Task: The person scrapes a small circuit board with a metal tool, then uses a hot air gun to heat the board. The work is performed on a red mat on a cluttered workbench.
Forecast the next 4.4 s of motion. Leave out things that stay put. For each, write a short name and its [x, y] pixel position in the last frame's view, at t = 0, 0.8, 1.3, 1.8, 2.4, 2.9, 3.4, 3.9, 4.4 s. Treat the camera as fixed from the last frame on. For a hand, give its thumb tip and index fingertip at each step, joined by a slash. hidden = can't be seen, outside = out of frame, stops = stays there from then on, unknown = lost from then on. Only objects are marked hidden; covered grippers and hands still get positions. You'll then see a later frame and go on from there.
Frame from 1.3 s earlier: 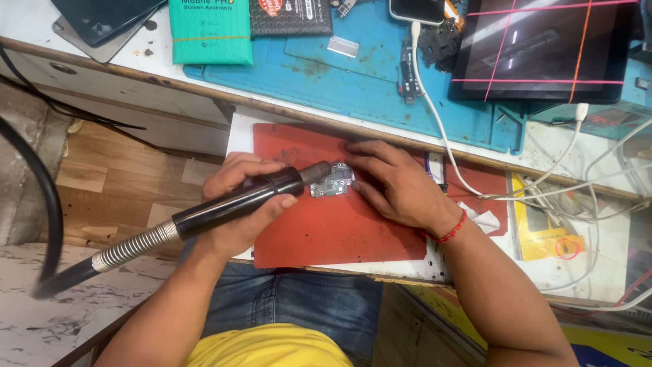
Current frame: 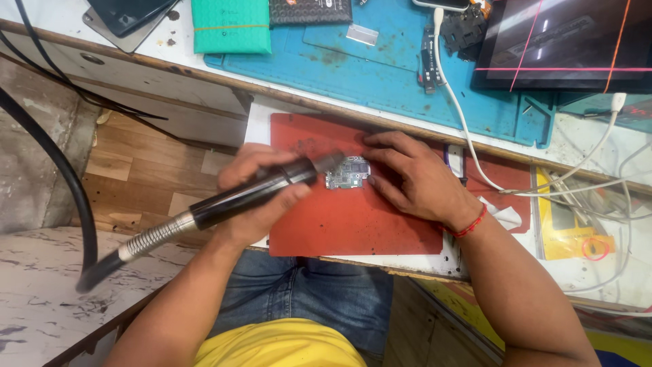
black hot air gun with hose: [244, 199] [256, 209] [254, 211] [258, 211] [250, 201] [255, 201] [257, 214] [261, 212] [254, 209]
left hand: [308, 188]/[292, 162] [323, 223]/[312, 183] [318, 216]/[304, 179] [319, 211]/[304, 175] [313, 198]/[299, 169] [317, 208]/[305, 175] [319, 224]/[308, 189] [321, 227]/[311, 190] [315, 214]/[304, 187]

